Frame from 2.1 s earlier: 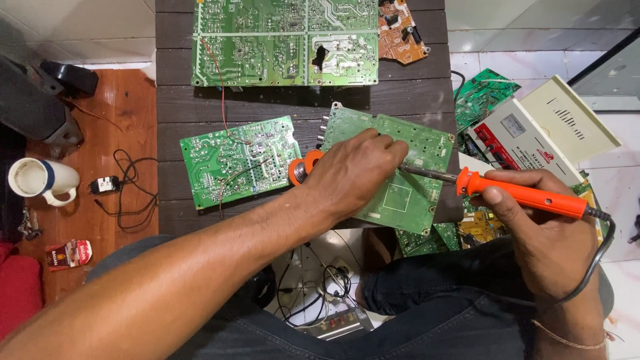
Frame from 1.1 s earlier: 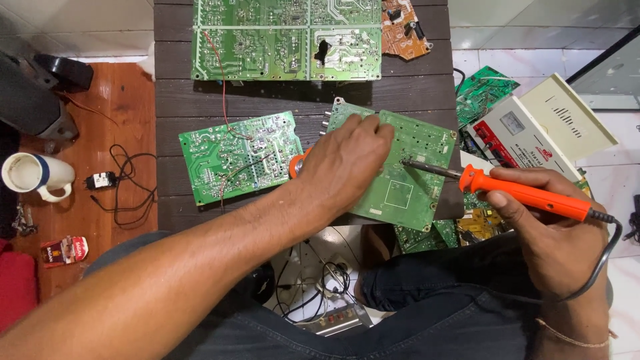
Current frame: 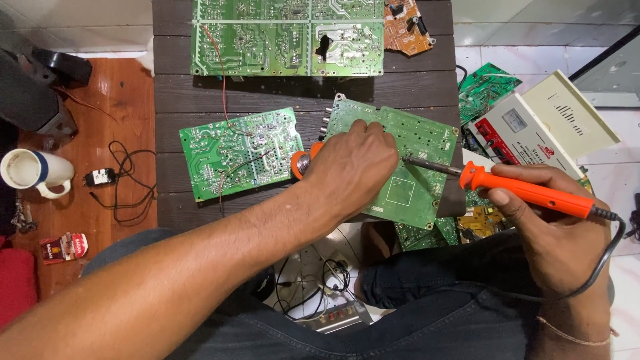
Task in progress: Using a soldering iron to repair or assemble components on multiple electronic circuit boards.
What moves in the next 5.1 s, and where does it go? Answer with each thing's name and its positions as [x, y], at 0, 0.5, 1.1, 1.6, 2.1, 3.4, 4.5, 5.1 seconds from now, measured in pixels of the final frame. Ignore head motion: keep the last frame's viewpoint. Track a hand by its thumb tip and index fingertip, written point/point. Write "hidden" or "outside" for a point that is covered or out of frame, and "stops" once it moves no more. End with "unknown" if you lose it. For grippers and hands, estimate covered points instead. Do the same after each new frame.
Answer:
orange soldering iron: [498, 184] [498, 184] [498, 184] [501, 184] [497, 183] [506, 186] [576, 165] [572, 165]
left hand: [360, 154]/[372, 155] [366, 155]/[377, 160] [364, 154]/[377, 157] [361, 153]/[378, 154] [354, 154]/[376, 153] [357, 155]/[375, 151] [384, 153]/[377, 157] [383, 150]/[376, 155]
right hand: [494, 187]/[498, 170] [493, 187]/[499, 170] [493, 188]/[498, 171] [495, 189]/[501, 171] [492, 187]/[497, 170] [496, 195]/[506, 171] [586, 175]/[586, 157] [583, 176]/[583, 157]

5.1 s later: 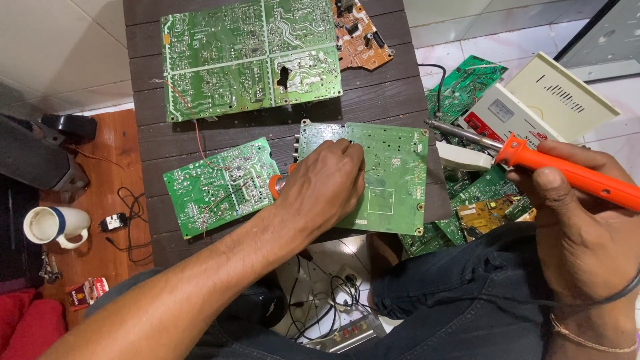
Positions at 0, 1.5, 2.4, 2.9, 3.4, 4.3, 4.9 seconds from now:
orange soldering iron: [535, 159] [537, 162] [524, 139] [526, 141] [535, 141] [519, 140] [575, 127]
left hand: [356, 167]/[350, 172] [341, 136]/[342, 142] [310, 199]/[324, 184] [365, 200]/[335, 161] [339, 174]/[338, 162] [385, 253]/[379, 178] [390, 225]/[383, 173]
right hand: [544, 170]/[548, 149] [542, 168]/[545, 149] [539, 150]/[535, 129] [542, 154]/[537, 132] [553, 153]/[547, 133] [536, 154]/[529, 131] [591, 141]/[590, 115]

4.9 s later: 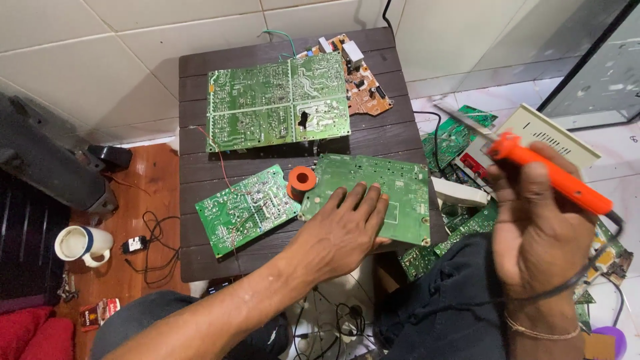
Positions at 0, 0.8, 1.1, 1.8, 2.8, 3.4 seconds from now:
orange soldering iron: [526, 157] [559, 159] [550, 154] [542, 154] [538, 156] [535, 142]
green main circuit board with AV ports: [366, 197] [358, 155] [346, 150] [348, 154] [352, 173] [353, 203]
left hand: [389, 240]/[383, 197] [330, 127]/[309, 156] [313, 114]/[293, 147] [313, 116]/[322, 148] [327, 133]/[311, 161] [340, 173]/[338, 154]
right hand: [536, 167]/[537, 149] [580, 170]/[577, 156] [574, 170]/[571, 154] [567, 171]/[564, 152] [573, 173]/[560, 156] [566, 191]/[552, 161]

